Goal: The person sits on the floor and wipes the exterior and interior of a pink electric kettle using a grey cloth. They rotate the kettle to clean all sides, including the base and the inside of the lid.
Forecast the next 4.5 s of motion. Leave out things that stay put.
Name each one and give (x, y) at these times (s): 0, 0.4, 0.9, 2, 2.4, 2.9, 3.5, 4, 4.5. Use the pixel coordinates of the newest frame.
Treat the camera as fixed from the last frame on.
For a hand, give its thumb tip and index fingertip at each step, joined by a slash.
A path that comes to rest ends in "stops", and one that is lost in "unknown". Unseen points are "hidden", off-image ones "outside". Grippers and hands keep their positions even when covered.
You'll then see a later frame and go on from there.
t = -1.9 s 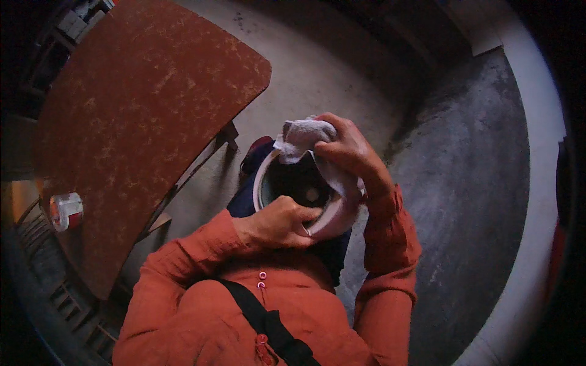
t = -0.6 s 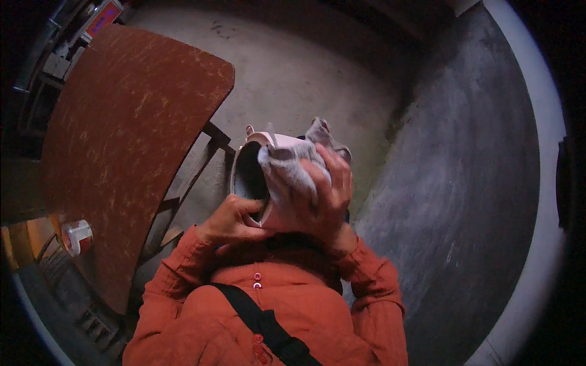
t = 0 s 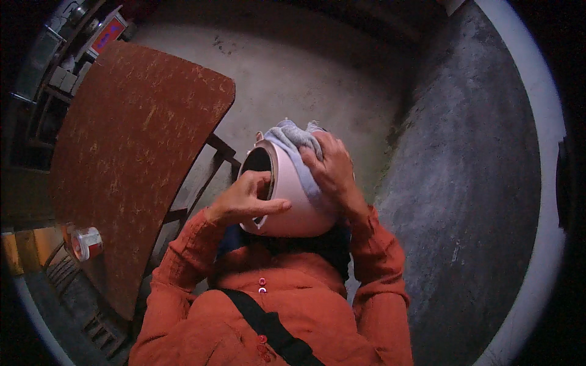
grey cloth: (297, 145) (289, 146) (281, 169) (311, 153) (275, 167) (284, 157) (300, 140) (275, 139) (284, 138)
left hand: (288, 204)/(291, 188) (274, 227)/(280, 205) (298, 223)/(295, 191) (270, 245)/(277, 224) (281, 229)/(280, 195) (278, 231)/(279, 204) (289, 222)/(287, 195) (277, 227)/(279, 206) (286, 193)/(286, 180)
right hand: (301, 152)/(308, 141) (297, 155)/(306, 133) (289, 185)/(295, 159) (308, 149)/(307, 146) (280, 189)/(281, 159) (288, 173)/(293, 150) (304, 136)/(308, 134) (279, 138)/(287, 123) (290, 134)/(297, 129)

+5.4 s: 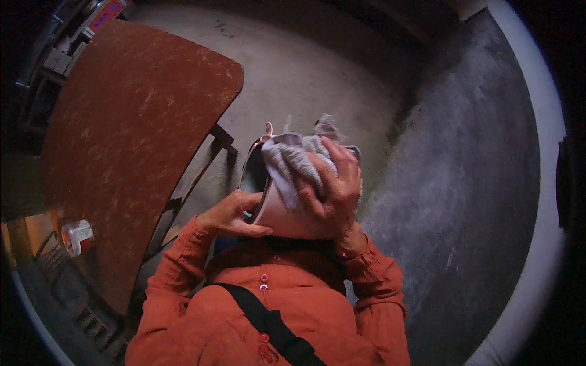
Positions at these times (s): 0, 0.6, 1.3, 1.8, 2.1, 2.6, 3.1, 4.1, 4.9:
pink electric kettle pot: (295, 194) (301, 198) (295, 181) (301, 194) (295, 198) (295, 195) (295, 187) (295, 197) (295, 195)
grey cloth: (297, 161) (301, 147) (329, 150) (292, 145) (298, 151) (303, 147) (283, 151) (297, 150) (322, 154)
left hand: (270, 233)/(276, 211) (291, 216)/(290, 177) (280, 223)/(288, 188) (289, 225)/(293, 198) (274, 234)/(280, 205) (273, 243)/(279, 207) (282, 232)/(287, 205) (268, 249)/(276, 222) (268, 243)/(276, 200)
right hand: (302, 180)/(310, 155) (303, 142)/(303, 140) (330, 144)/(327, 140) (299, 148)/(302, 130) (303, 160)/(308, 139) (301, 137)/(297, 140) (294, 158)/(298, 132) (298, 142)/(297, 140) (329, 160)/(320, 148)

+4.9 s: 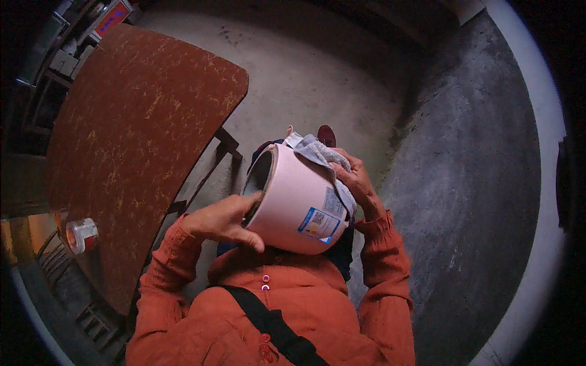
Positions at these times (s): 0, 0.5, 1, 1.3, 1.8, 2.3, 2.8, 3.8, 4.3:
pink electric kettle pot: (295, 199) (297, 196) (291, 202) (296, 202) (293, 206) (290, 201) (280, 204) (288, 200) (292, 199)
grey cloth: (322, 159) (330, 160) (272, 160) (307, 155) (297, 166) (331, 154) (307, 175) (319, 159) (300, 156)
left hand: (268, 245)/(276, 204) (280, 237)/(286, 195) (288, 212)/(284, 177) (274, 243)/(281, 209) (260, 244)/(268, 214) (247, 256)/(255, 232) (245, 216)/(254, 195) (256, 236)/(257, 199) (256, 172)/(260, 184)
right hand: (329, 166)/(321, 153) (323, 158)/(318, 154) (282, 177)/(282, 149) (298, 147)/(292, 151) (301, 172)/(300, 151) (344, 154)/(326, 148) (321, 186)/(319, 166) (319, 155)/(315, 155) (305, 180)/(305, 154)

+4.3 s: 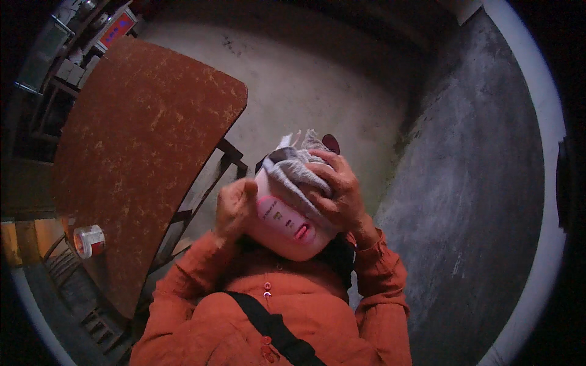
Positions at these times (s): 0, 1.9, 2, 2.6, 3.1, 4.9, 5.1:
pink electric kettle pot: (291, 209) (296, 192) (296, 190) (283, 188) (280, 191) (289, 195) (287, 192)
grey cloth: (299, 167) (305, 144) (308, 138) (298, 197) (299, 191) (311, 143) (308, 140)
left hand: (256, 183)/(261, 194) (274, 131)/(279, 149) (274, 130)/(280, 148) (276, 130)/(274, 152) (265, 134)/(265, 155) (263, 142)/(272, 151) (263, 138)/(271, 149)
right hand: (304, 190)/(304, 165) (308, 158)/(310, 140) (310, 148)/(311, 132) (300, 211)/(300, 189) (304, 203)/(307, 181) (318, 153)/(318, 137) (315, 140)/(312, 131)

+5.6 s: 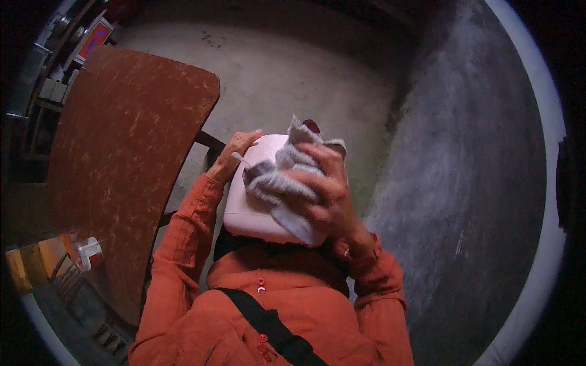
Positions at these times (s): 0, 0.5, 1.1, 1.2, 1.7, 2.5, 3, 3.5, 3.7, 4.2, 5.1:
pink electric kettle pot: (275, 188) (277, 190) (274, 182) (273, 183) (285, 181) (290, 183) (293, 181) (298, 180) (299, 180) (305, 183) (307, 180)
grey cloth: (287, 177) (295, 151) (319, 144) (312, 141) (318, 139) (328, 151) (394, 117) (322, 128) (327, 132) (328, 125) (330, 119)
left hand: (258, 128)/(266, 147) (252, 133)/(264, 148) (283, 117)/(281, 127) (284, 114)/(279, 134) (265, 121)/(268, 142) (263, 122)/(267, 145) (252, 124)/(262, 145) (262, 117)/(271, 134) (282, 113)/(284, 138) (277, 120)/(282, 145) (268, 122)/(277, 136)
right hand: (290, 194)/(288, 169) (303, 167)/(300, 145) (322, 156)/(321, 137) (317, 157)/(316, 138) (320, 159)/(320, 142) (331, 163)/(331, 147) (394, 144)/(394, 126) (327, 140)/(326, 126) (330, 148)/(330, 131) (333, 140)/(333, 123) (338, 121)/(330, 111)

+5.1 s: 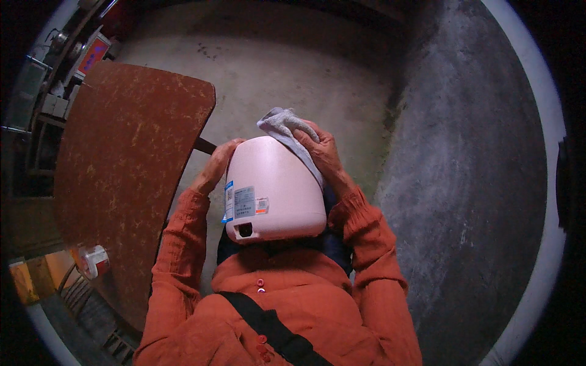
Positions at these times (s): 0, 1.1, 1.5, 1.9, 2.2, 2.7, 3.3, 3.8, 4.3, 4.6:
grey cloth: (288, 130) (300, 138) (292, 178) (297, 130) (293, 168) (295, 142) (297, 132) (299, 130) (286, 185) (313, 129)
left hand: (233, 138)/(245, 149) (247, 136)/(261, 146) (243, 138)/(258, 146) (245, 124)/(256, 143) (253, 127)/(263, 145) (245, 135)/(254, 155) (239, 136)/(251, 153) (239, 138)/(254, 153) (241, 141)/(259, 152) (237, 146)/(249, 152)
right hand: (294, 132)/(289, 122) (302, 154)/(302, 136) (299, 193)/(298, 170) (304, 134)/(303, 123) (297, 185)/(298, 162) (298, 160)/(297, 143) (304, 141)/(301, 130) (305, 135)/(299, 130) (287, 201)/(284, 175) (316, 132)/(320, 124)

